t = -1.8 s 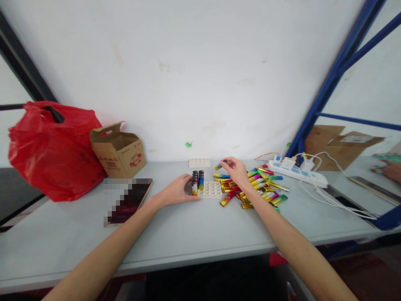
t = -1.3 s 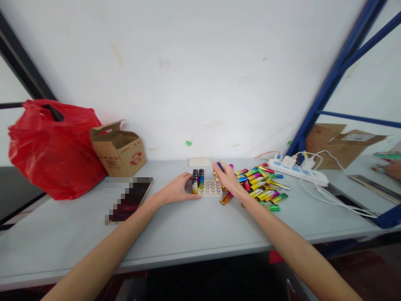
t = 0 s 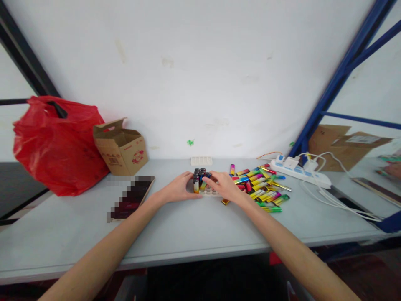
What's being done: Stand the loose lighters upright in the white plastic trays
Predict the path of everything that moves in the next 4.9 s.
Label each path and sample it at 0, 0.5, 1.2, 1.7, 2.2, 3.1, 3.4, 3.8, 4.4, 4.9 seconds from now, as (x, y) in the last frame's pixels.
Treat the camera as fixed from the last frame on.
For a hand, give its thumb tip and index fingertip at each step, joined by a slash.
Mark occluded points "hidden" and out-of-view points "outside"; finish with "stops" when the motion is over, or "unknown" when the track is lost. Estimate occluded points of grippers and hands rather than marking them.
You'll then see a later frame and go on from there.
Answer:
purple and gold lighter: (232, 170) (231, 169) (229, 168) (224, 162) (223, 167) (203, 186) (204, 186) (198, 186) stops
silver and gold lighter: hidden hidden hidden hidden hidden hidden hidden hidden (263, 181) (257, 163)
right hand: (202, 179)/(208, 184) (219, 168)/(222, 174) (229, 166)/(230, 163) (220, 157)/(222, 164) (215, 162)/(221, 173) (200, 189)/(206, 190) (201, 189)/(204, 189) (221, 166)/(225, 176) (267, 187)/(260, 186) (262, 167)/(258, 167)

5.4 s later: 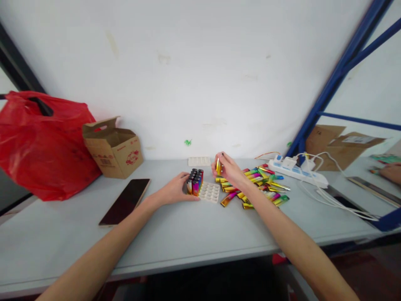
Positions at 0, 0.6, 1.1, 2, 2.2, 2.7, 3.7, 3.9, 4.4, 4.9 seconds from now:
silver and gold lighter: (219, 166) (215, 174) (214, 176) (206, 179) stops
red and gold lighter: hidden hidden hidden hidden hidden (235, 174) (223, 171) (222, 170) (214, 174) (207, 180)
right hand: (217, 153)/(216, 160) (211, 164)/(217, 179) (209, 166)/(208, 170) (204, 181)/(205, 178) (211, 176)/(208, 172) (229, 176)/(229, 177) (214, 165)/(221, 177) (214, 165)/(219, 176) (208, 170)/(212, 179) (202, 178)/(207, 182)

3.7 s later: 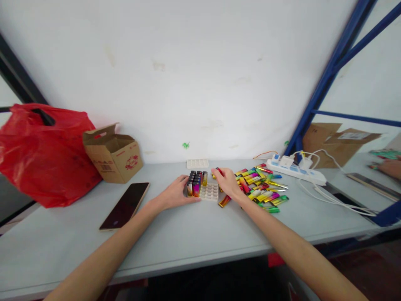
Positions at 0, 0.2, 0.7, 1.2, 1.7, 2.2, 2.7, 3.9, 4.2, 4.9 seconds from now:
red and gold lighter: (220, 173) (220, 171) (211, 176) (205, 182) stops
green and gold lighter: hidden hidden hidden hidden hidden hidden (248, 170) (228, 163) (221, 170) (219, 171)
right hand: (211, 167)/(219, 179) (212, 167)/(217, 177) (206, 172)/(210, 181) (201, 181)/(206, 184) (202, 186)/(207, 184) (243, 165)/(237, 163) (250, 170)/(242, 169) (224, 160)/(224, 156) (216, 164)/(215, 165) (211, 168)/(217, 177)

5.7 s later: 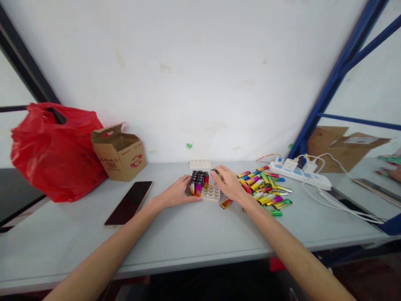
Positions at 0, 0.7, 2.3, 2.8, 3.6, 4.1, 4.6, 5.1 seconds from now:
green and gold lighter: (218, 175) (207, 184) stops
blue and gold lighter: (222, 175) (222, 175) (222, 175) (222, 175) (224, 175) (223, 175) (225, 164) (224, 169)
right hand: (211, 172)/(215, 180) (206, 184)/(208, 186) (237, 160)/(238, 170) (225, 181)/(224, 178) (229, 180)/(229, 177) (225, 175)/(224, 175) (227, 167)/(226, 165) (220, 162)/(221, 167)

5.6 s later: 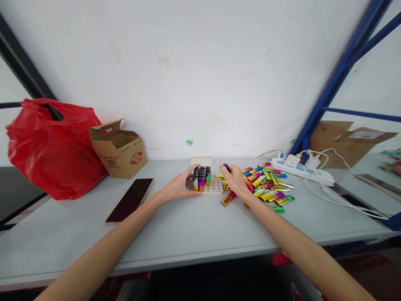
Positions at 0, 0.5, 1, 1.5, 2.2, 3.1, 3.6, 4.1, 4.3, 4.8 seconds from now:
blue and gold lighter: (226, 169) (218, 170) (209, 181) (208, 182) (208, 182) (208, 182) (208, 182) (208, 182) (208, 182) hidden
red and gold lighter: hidden hidden hidden hidden (242, 172) (225, 164) (227, 172) (228, 171) (225, 169) (209, 185)
right hand: (219, 164)/(228, 174) (213, 169)/(218, 176) (207, 183)/(211, 185) (237, 169)/(238, 171) (240, 173)/(239, 173) (219, 163)/(220, 169) (216, 169)/(225, 179) (219, 167)/(226, 177) (217, 166)/(221, 174) (208, 177)/(216, 185)

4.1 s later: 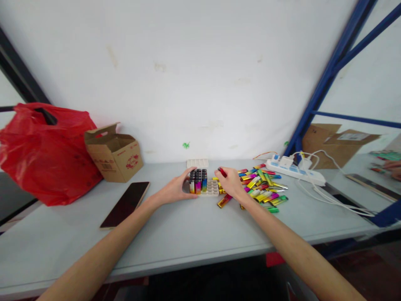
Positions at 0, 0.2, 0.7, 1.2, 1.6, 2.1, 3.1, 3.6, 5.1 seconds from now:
red and gold lighter: (222, 173) (220, 172) (204, 187) (204, 188) stops
green and gold lighter: (217, 179) (217, 179) (217, 179) (217, 179) (217, 179) (222, 176) (223, 173) (223, 171) (209, 180)
right hand: (215, 169)/(223, 179) (213, 169)/(218, 176) (205, 180)/(213, 187) (205, 184)/(213, 190) (233, 173)/(230, 171) (227, 177)/(224, 177) unknown

